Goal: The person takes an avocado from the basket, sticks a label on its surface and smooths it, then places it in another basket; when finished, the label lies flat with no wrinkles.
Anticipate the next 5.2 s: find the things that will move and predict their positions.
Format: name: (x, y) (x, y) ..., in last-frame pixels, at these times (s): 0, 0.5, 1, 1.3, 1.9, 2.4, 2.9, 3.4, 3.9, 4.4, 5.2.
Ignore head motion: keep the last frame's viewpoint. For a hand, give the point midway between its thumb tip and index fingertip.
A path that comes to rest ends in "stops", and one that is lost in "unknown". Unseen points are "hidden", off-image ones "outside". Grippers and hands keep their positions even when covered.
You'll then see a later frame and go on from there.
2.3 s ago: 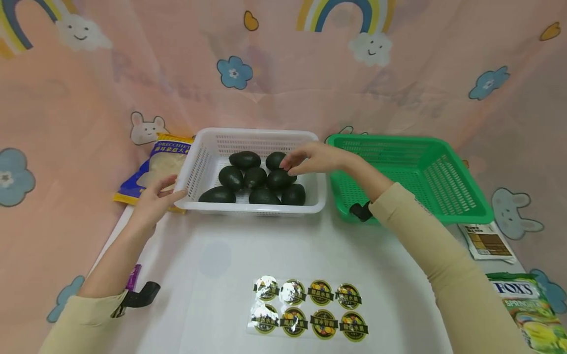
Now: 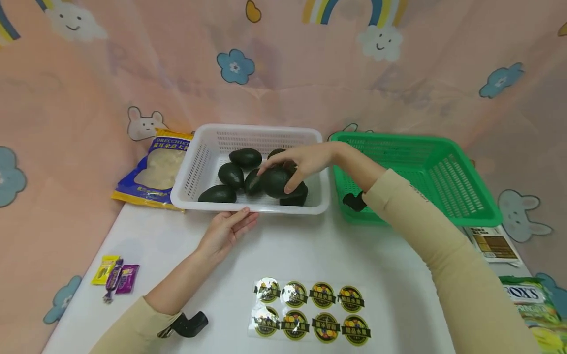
dark green avocado: (278, 183) (316, 247) (325, 254) (326, 254) (327, 255) (326, 249) stops
clear label backing sheet: (309, 311) (309, 311) (309, 311) (309, 311) (312, 306) (330, 302) (331, 294) (340, 306) stops
round black and gold label: (268, 290) (268, 290) (268, 290) (268, 290) (271, 284) (288, 278) (295, 283) (333, 244) (328, 249) stops
round black and gold label: (294, 294) (294, 294) (294, 294) (294, 294) (300, 290) (317, 283) (320, 288) (322, 292) stops
round black and gold label: (322, 295) (322, 295) (322, 295) (322, 295) (327, 293) (335, 292) (343, 291) (350, 290) stops
left hand: (249, 210) (249, 209) (261, 231) (269, 278) (272, 286) (290, 278) (291, 291) (298, 280) (323, 247) (325, 244) (328, 248)
right hand: (272, 184) (312, 245) (320, 252) (321, 253) (317, 252) (302, 278) (309, 279) (341, 238) (339, 241) (338, 242) (332, 246)

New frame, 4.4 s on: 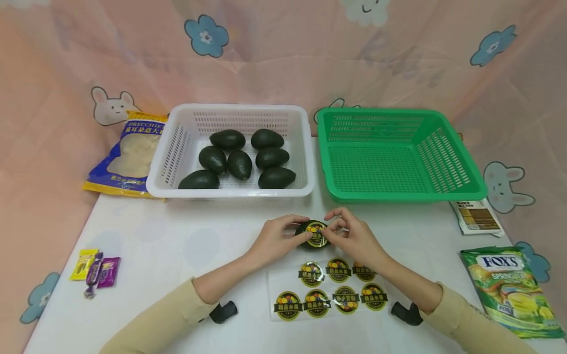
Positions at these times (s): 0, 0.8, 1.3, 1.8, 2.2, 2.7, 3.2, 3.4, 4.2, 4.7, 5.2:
dark green avocado: (313, 234) (315, 235) (315, 236) (316, 238) (348, 202) (360, 170) (359, 184) (359, 185) (353, 187) stops
round black and gold label: (316, 234) (317, 236) (314, 236) (314, 236) (340, 197) (361, 165) (363, 180) (362, 181) (358, 184) stops
left hand: (313, 229) (315, 232) (318, 238) (318, 241) (342, 200) (365, 168) (364, 180) (365, 179) (316, 224) (246, 198) (243, 196)
right hand: (325, 226) (319, 230) (325, 222) (357, 201) (363, 203) (364, 204) (364, 204) (364, 204) (345, 216) (304, 182) (266, 154)

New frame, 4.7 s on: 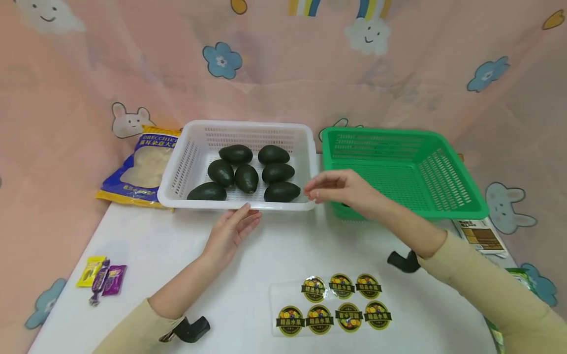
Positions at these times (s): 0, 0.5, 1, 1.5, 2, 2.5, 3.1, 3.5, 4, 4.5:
dark green avocado: (278, 173) (278, 173) (275, 176) (270, 177) (268, 173) (273, 185) (306, 250) (309, 252) (310, 255) (311, 256)
clear label backing sheet: (330, 303) (330, 303) (330, 303) (330, 303) (330, 303) (330, 303) (330, 303) (330, 303) (330, 300) (318, 298)
round black and gold label: (314, 289) (314, 289) (314, 289) (314, 289) (314, 289) (314, 289) (314, 289) (314, 289) (314, 286) (307, 280)
left hand: (252, 208) (250, 206) (250, 207) (251, 207) (251, 207) (251, 207) (253, 207) (288, 274) (294, 303) (286, 287)
right hand: (309, 193) (273, 167) (272, 170) (264, 179) (261, 174) (268, 187) (301, 252) (303, 254) (302, 257) (309, 260)

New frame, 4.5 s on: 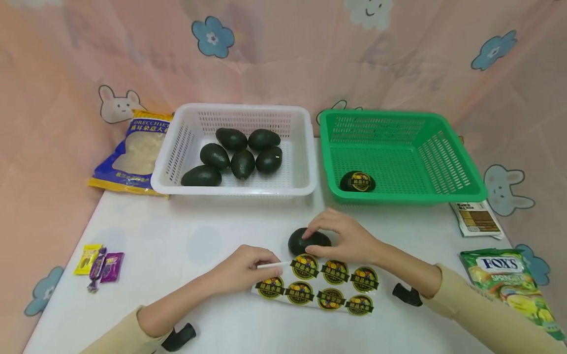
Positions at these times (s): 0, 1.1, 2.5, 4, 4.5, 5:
dark green avocado: (308, 244) (304, 240) (307, 239) (310, 241) (381, 147) (369, 160)
clear label backing sheet: (316, 284) (315, 302) stops
round black and gold label: (305, 266) (308, 252) (305, 241) (306, 239) (375, 140) (371, 154)
round black and gold label: (335, 271) (327, 285) stops
left hand: (284, 275) (298, 254) (295, 245) (308, 242) (380, 149) (375, 154)
right hand: (306, 248) (316, 246) (320, 237) (386, 200) stops

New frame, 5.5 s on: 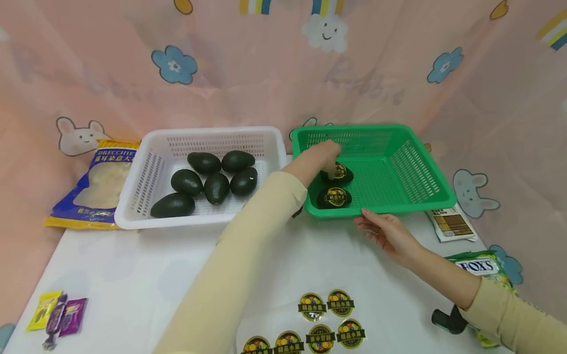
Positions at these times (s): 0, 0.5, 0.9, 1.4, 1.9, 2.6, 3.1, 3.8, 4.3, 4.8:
dark green avocado: (244, 182) (244, 182) (244, 182) (244, 182) (242, 182) (240, 183) (247, 199) (285, 266) stops
left hand: (340, 166) (332, 186) (240, 225) (222, 219) (222, 220) (221, 219) (223, 217) (222, 219) (261, 283) (279, 323)
right hand: (362, 217) (333, 230) (297, 202) (234, 177) (238, 174) (232, 187) (241, 200) (280, 268) (281, 269) (280, 260)

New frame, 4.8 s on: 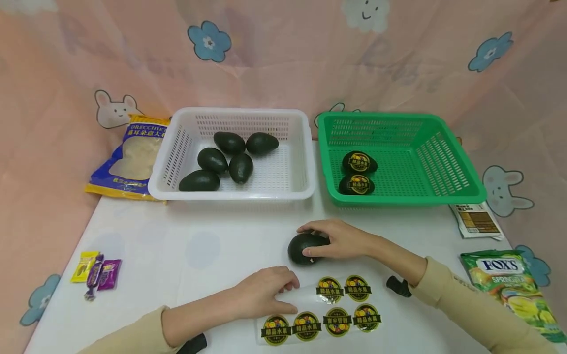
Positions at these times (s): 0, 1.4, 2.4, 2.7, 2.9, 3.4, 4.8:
clear label backing sheet: (318, 309) (291, 284) (296, 315) stops
round black and gold label: (330, 290) (307, 273) (311, 254) (311, 254) (311, 252) (310, 249) (310, 243)
left hand: (299, 302) (292, 277) (305, 252) (305, 250) (305, 248) (305, 246) (315, 249)
right hand: (302, 243) (317, 271) (319, 251) (319, 250) (319, 248) (317, 246) (320, 233)

